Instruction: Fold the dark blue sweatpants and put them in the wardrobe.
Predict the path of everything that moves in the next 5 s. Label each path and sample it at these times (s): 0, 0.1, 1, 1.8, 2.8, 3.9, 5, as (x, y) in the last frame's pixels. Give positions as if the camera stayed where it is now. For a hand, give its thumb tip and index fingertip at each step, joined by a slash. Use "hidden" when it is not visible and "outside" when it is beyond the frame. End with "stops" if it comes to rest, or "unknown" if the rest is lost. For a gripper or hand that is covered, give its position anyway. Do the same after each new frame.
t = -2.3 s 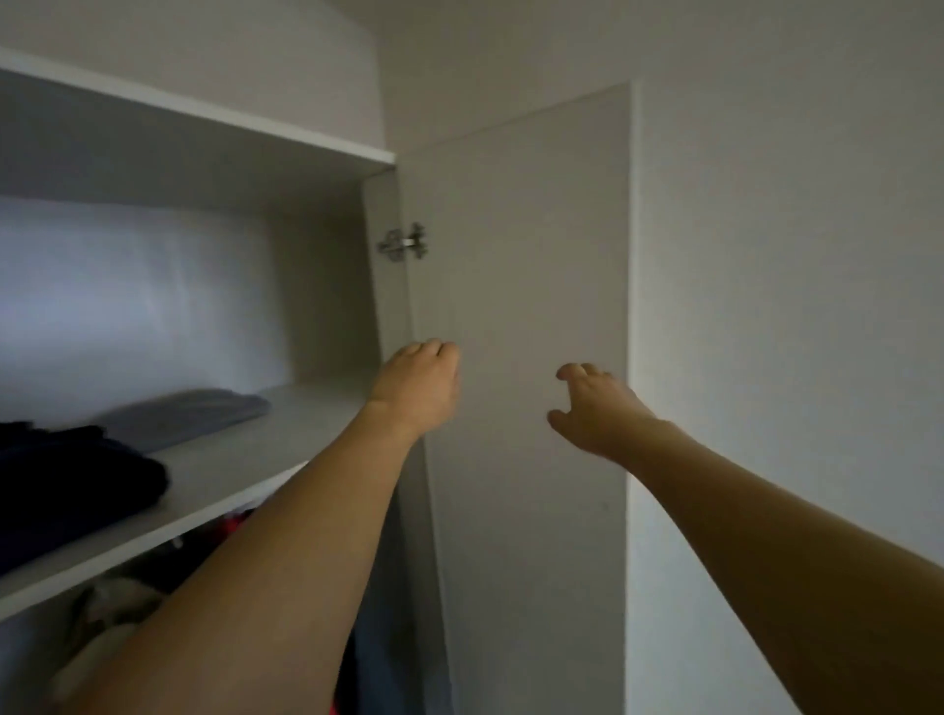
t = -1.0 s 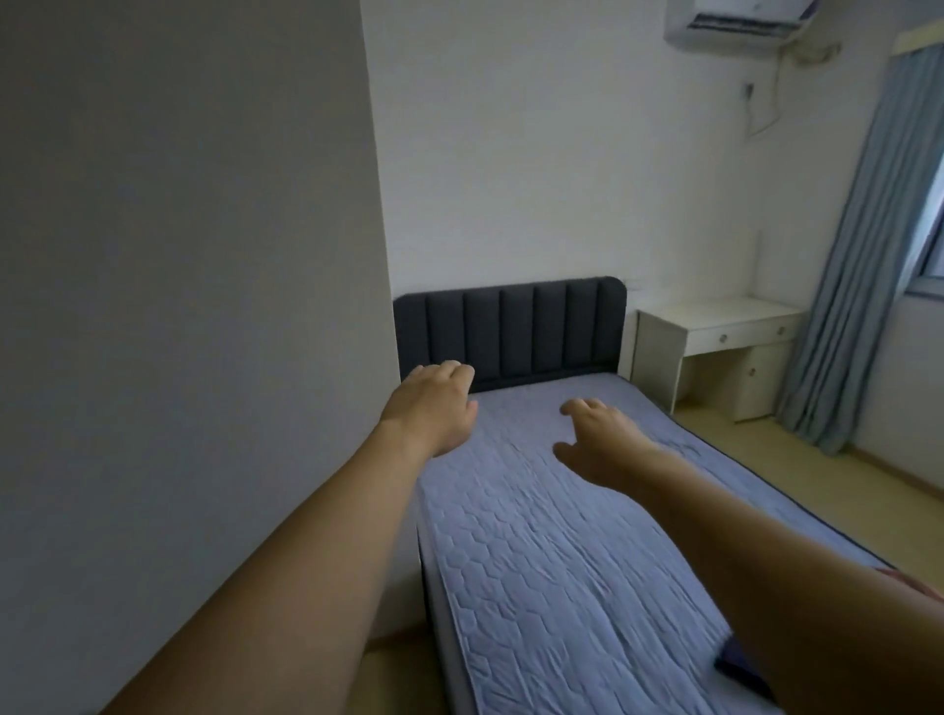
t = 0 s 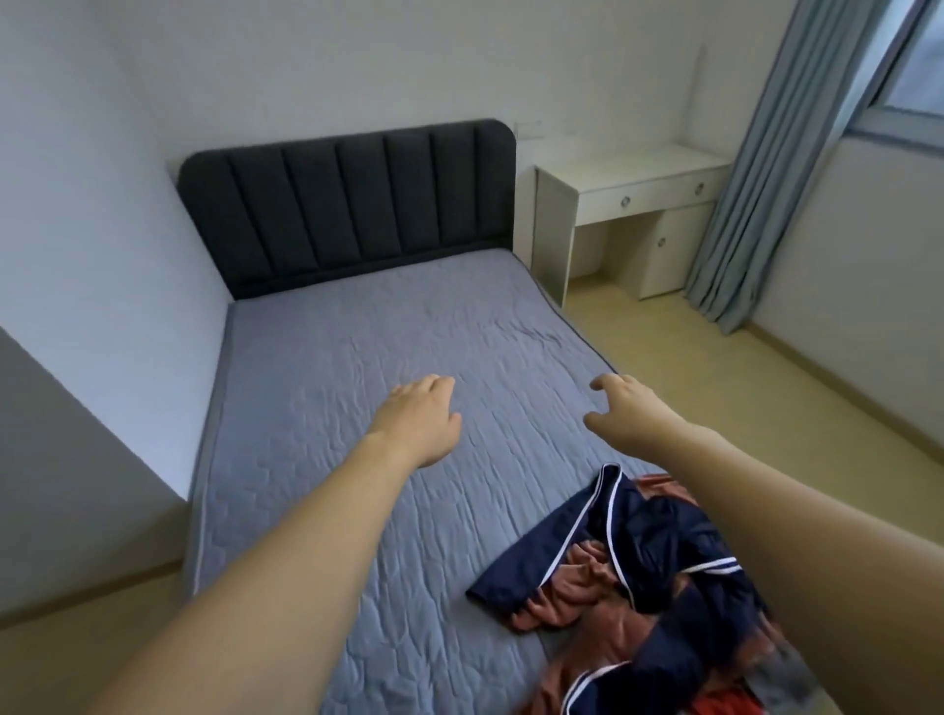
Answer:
dark blue sweatpants with white stripes: (656, 568) (656, 568) (676, 543) (486, 467) outside outside outside
left hand: (454, 409)/(444, 380) (494, 421)/(484, 399) (646, 571)/(650, 553) (456, 404)/(416, 363) unknown
right hand: (586, 415)/(591, 382) (633, 429)/(631, 400) (688, 576)/(696, 537) (522, 375)/(524, 381) outside unknown

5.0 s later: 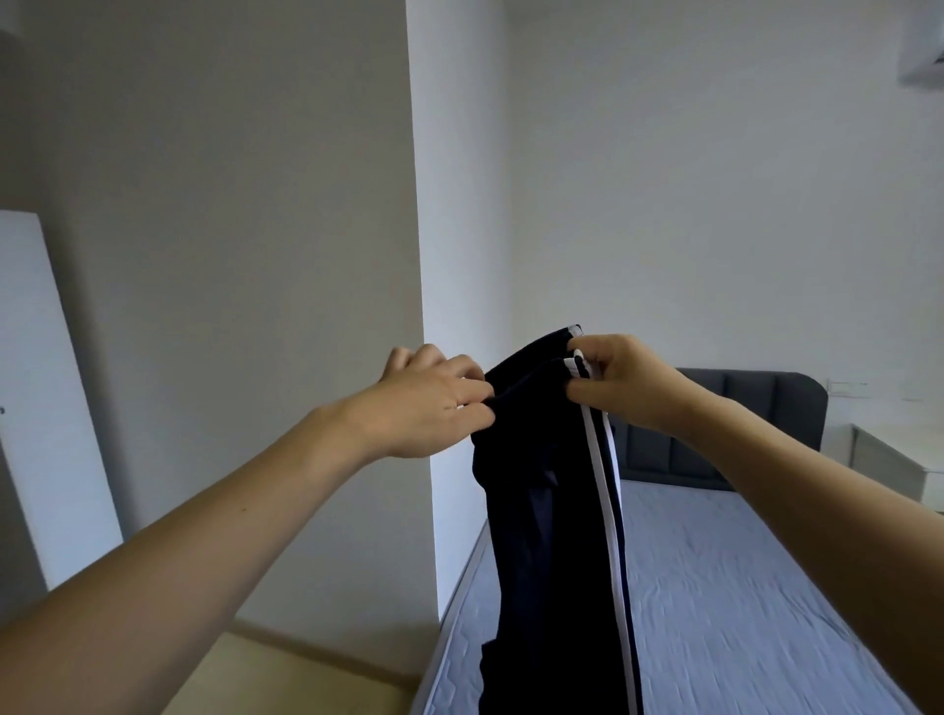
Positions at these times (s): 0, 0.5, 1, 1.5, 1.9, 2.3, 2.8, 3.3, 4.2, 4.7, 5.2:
dark blue sweatpants with white stripes: (553, 538) (561, 531) (539, 527) (469, 527) (462, 539) (632, 660) outside outside outside outside outside
left hand: (488, 406)/(479, 424) (486, 423)/(500, 427) (487, 409)/(487, 426) (429, 349)/(415, 344) (470, 337)/(459, 310) (649, 520)/(667, 515) outside outside outside unknown
right hand: (569, 385)/(595, 385) (559, 377)/(590, 372) (548, 374)/(573, 372) (498, 374)/(501, 381) (518, 370)/(523, 369) (705, 563)/(712, 563) outside outside outside unknown

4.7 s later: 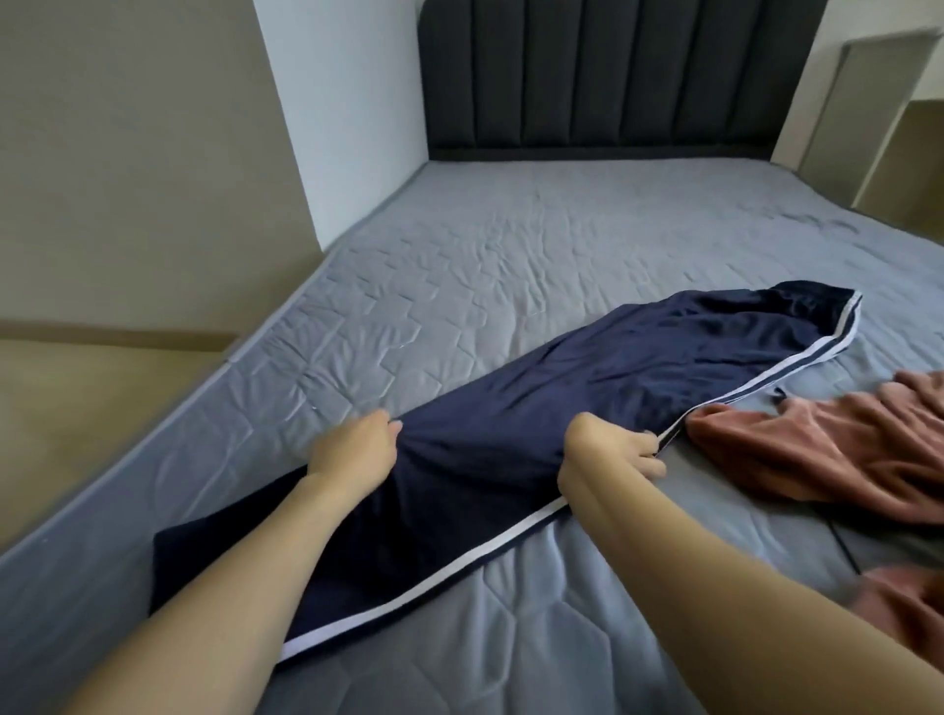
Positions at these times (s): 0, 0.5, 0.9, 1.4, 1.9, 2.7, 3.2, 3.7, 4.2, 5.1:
dark blue sweatpants with white stripes: (551, 416) (502, 432) (472, 446) (476, 447) (554, 408) (712, 366) (677, 364) (677, 349) (438, 521) (542, 435)

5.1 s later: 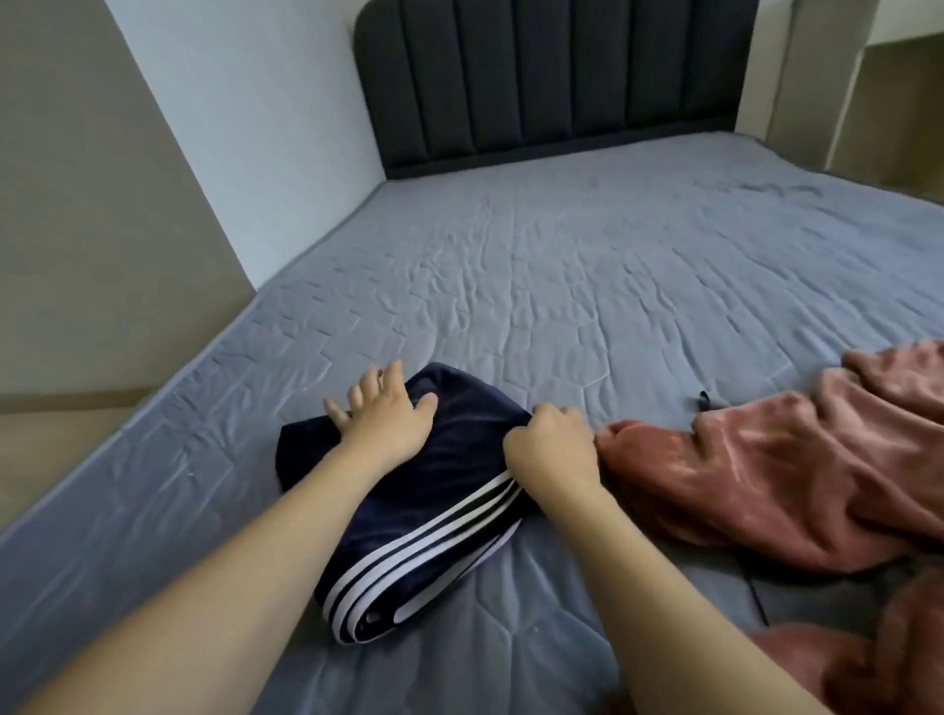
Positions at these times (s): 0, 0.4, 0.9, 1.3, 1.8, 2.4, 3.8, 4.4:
dark blue sweatpants with white stripes: (435, 479) (411, 484) (407, 502) (432, 500) outside hidden hidden outside
left hand: (428, 389)/(392, 360) (455, 505)/(407, 441) (382, 438)/(334, 412) (433, 400)/(421, 428) outside unknown
right hand: (530, 434)/(532, 431) (482, 424)/(513, 438) (479, 418)/(471, 400) (470, 442)/(506, 460) outside unknown

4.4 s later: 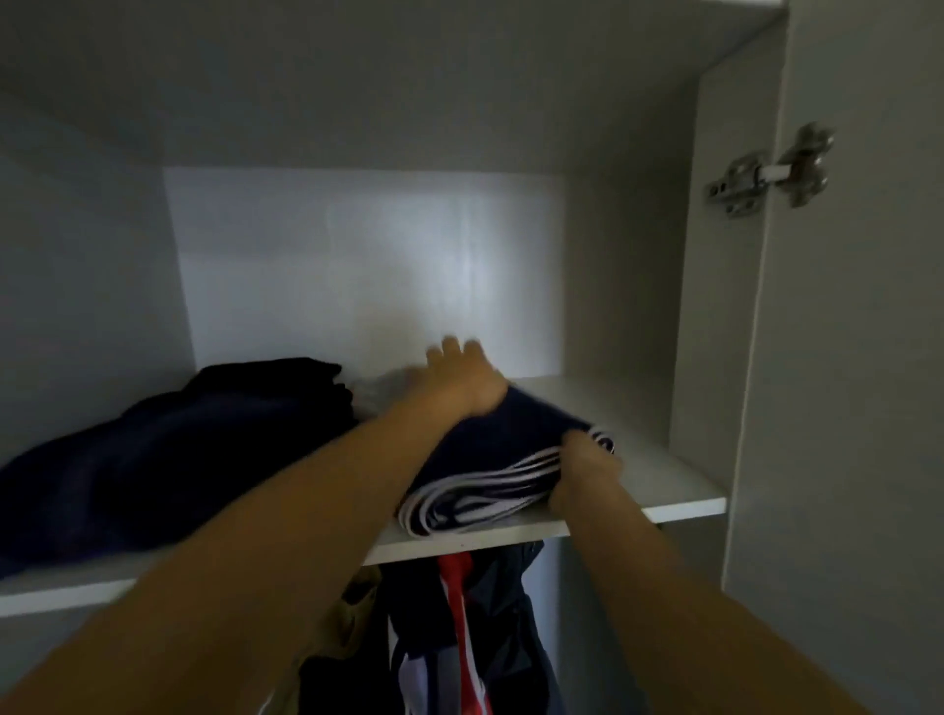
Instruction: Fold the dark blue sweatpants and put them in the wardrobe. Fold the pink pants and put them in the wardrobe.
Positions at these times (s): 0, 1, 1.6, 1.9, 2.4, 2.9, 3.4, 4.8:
dark blue sweatpants with white stripes: (494, 457) (441, 450) (408, 470) (408, 470) hidden hidden hidden hidden
left hand: (491, 379)/(474, 354) (465, 449)/(462, 447) (615, 480)/(609, 463) outside unknown
right hand: (562, 426)/(572, 438) (525, 423)/(543, 435) (788, 565)/(814, 512) unknown

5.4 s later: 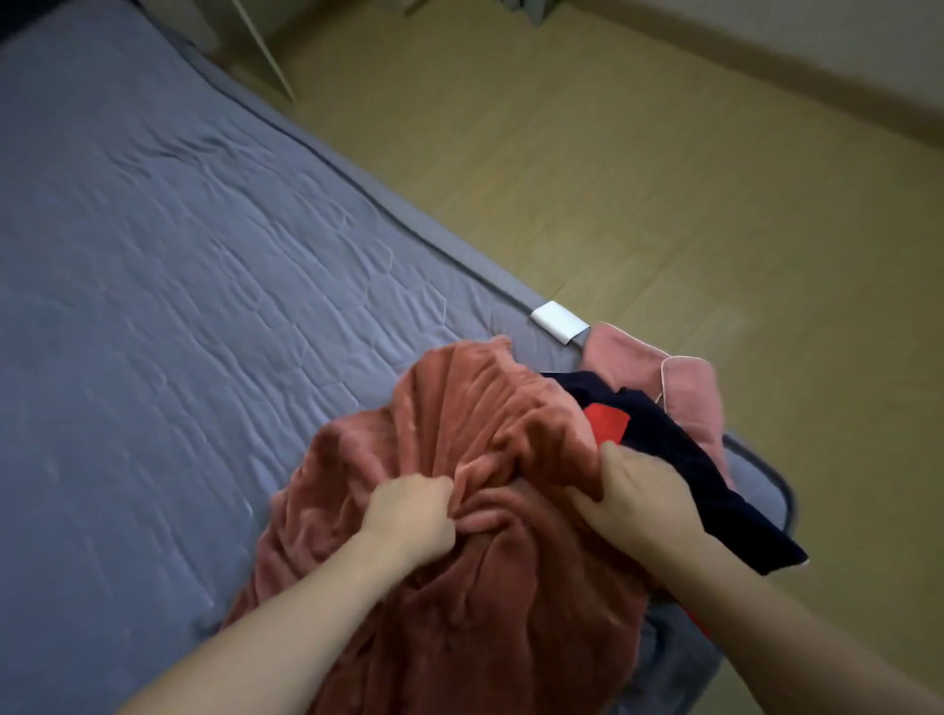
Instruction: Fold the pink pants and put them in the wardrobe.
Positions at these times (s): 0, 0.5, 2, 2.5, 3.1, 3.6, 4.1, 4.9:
pink fleece pants: (479, 553) (476, 595) hidden hidden hidden hidden hidden hidden
left hand: (445, 513)/(438, 496) (459, 459)/(455, 398) unknown
right hand: (565, 483)/(605, 470) (551, 572)/(577, 524) unknown

